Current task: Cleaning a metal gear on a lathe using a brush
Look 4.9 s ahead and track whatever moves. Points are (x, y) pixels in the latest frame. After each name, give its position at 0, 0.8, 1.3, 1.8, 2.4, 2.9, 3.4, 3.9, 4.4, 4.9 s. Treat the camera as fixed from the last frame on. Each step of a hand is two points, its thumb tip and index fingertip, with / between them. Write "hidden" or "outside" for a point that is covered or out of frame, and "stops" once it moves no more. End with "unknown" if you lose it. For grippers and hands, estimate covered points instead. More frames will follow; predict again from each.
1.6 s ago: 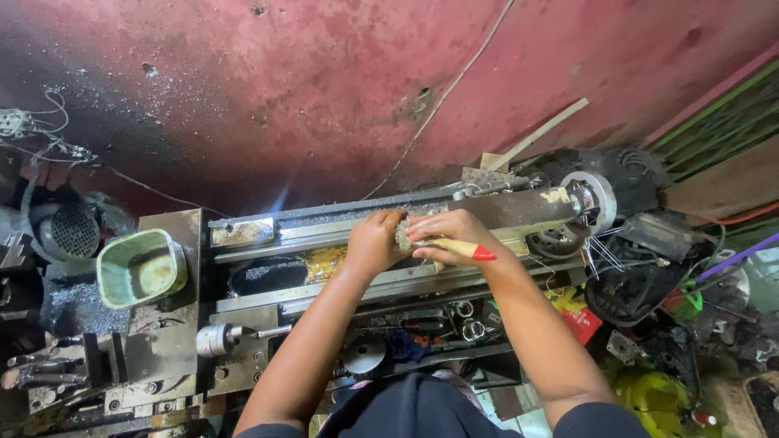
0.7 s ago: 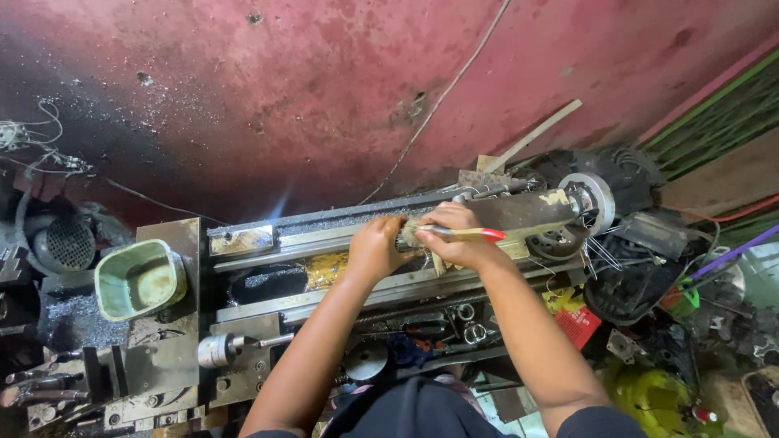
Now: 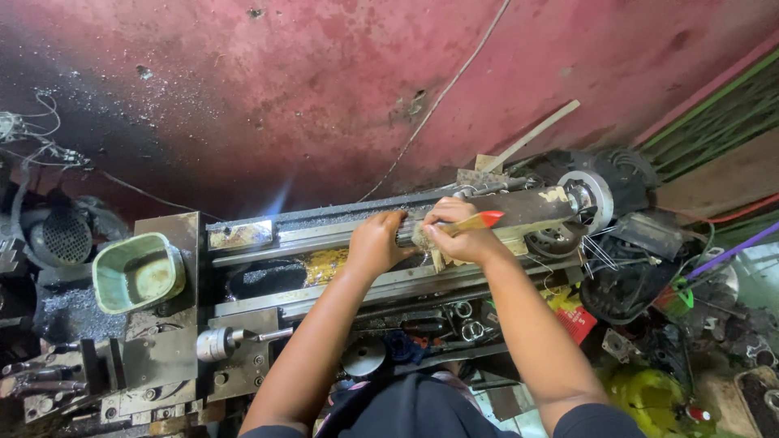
right hand: (425, 228)/(425, 231) (413, 229)/(410, 232) (419, 225)/(415, 229) (419, 227)/(419, 228) (430, 220)/(429, 222) (421, 228)/(423, 230) (419, 229)/(419, 228) (416, 220)/(414, 216) (420, 229)/(421, 227) (427, 218)/(427, 219)

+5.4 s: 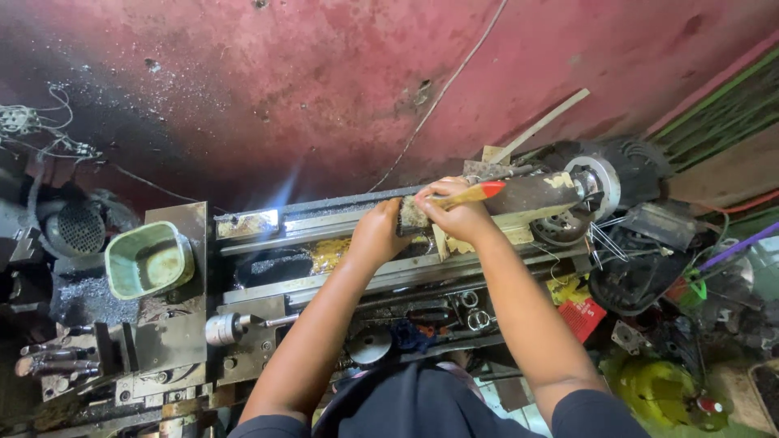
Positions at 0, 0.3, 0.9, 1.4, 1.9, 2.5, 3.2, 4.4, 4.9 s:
wooden brush with red-tipped handle: (453, 201) (467, 186) (456, 187) (460, 219) (458, 227) (462, 200) (458, 206) stops
right hand: (419, 203)/(419, 200) (438, 190)/(437, 190) (432, 187)/(426, 189) (428, 215)/(429, 217) (430, 220)/(431, 221) (434, 201)/(434, 200) (419, 202)/(420, 204) (427, 210)/(428, 209) (429, 206)/(431, 204)

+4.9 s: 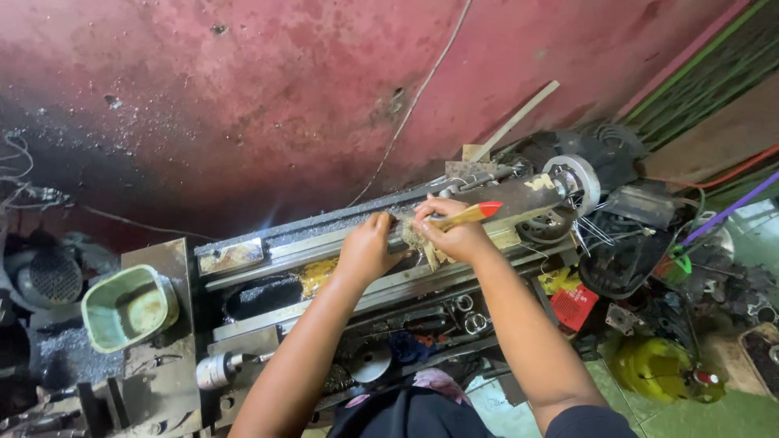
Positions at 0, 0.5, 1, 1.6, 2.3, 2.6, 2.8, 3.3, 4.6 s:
wooden brush with red-tipped handle: (452, 220) (452, 215) (453, 215) (439, 233) (445, 229) (437, 217) (440, 210) (431, 226) (437, 226)
right hand: (418, 223)/(418, 220) (423, 216)/(425, 216) (423, 217)/(423, 215) (409, 238)/(417, 231) (418, 230)/(422, 226) (409, 223)/(411, 216) (414, 215)/(416, 212) (404, 235)/(406, 230) (407, 230)/(410, 228)

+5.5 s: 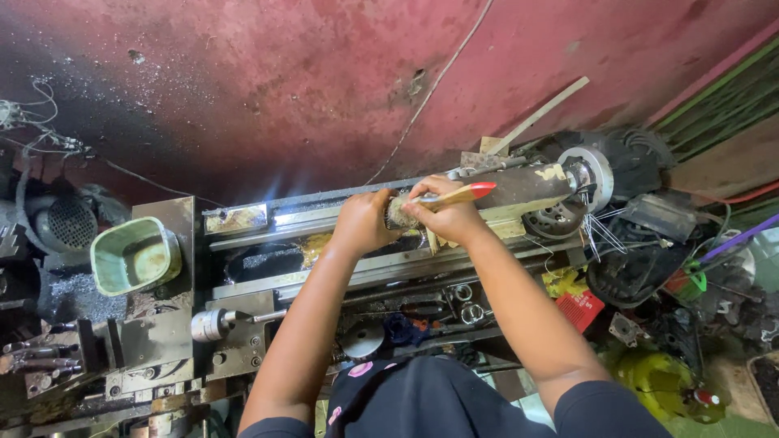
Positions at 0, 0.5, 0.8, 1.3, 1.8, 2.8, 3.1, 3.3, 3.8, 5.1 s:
wooden brush with red-tipped handle: (441, 201) (432, 208) (433, 204) (446, 197) (441, 204) (429, 205) (437, 196) (427, 198) (441, 200) (437, 225)
right hand: (408, 207)/(411, 199) (400, 210)/(409, 205) (399, 213)/(403, 205) (414, 200)/(416, 197) (407, 205)/(409, 204) (402, 202)/(406, 205) (406, 196)/(407, 195) (396, 201)/(398, 201) (406, 198)/(410, 195) (407, 234)/(408, 222)

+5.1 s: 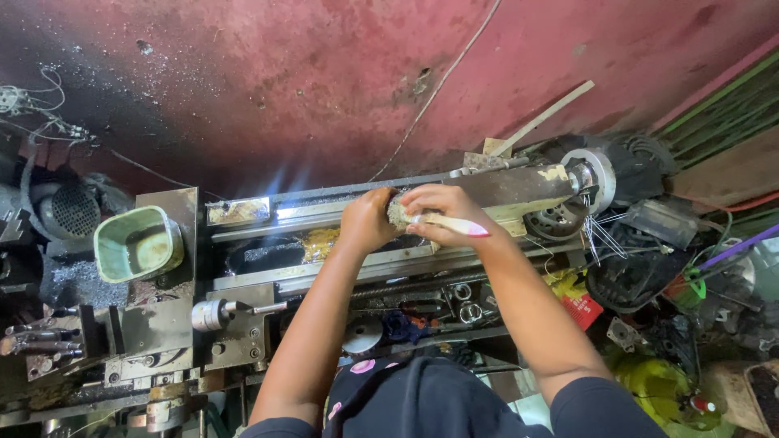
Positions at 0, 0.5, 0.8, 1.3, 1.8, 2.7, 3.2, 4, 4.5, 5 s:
right hand: (409, 229)/(409, 217) (411, 231)/(404, 219) (422, 224)/(421, 218) (412, 223)/(411, 218) (410, 222)/(405, 217) (420, 215)/(419, 218) (416, 216)/(416, 217) (423, 210)/(420, 215) (411, 222)/(408, 217) (408, 218)/(404, 215)

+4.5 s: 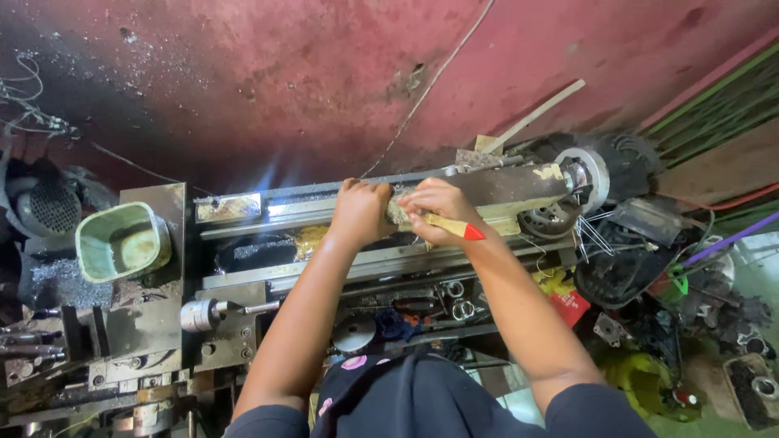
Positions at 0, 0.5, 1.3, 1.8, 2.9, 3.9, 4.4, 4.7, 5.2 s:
wooden brush with red-tipped handle: (436, 220) (435, 217) (434, 218) (436, 217) (448, 203) (435, 206) (437, 202) (444, 205) (444, 209)
right hand: (408, 220)/(405, 216) (406, 216)/(402, 213) (409, 225)/(408, 211) (407, 225)/(408, 209) (421, 207)/(423, 198) (411, 215)/(408, 202) (413, 212)/(411, 198) (416, 215)/(416, 202) (419, 220)/(416, 208)

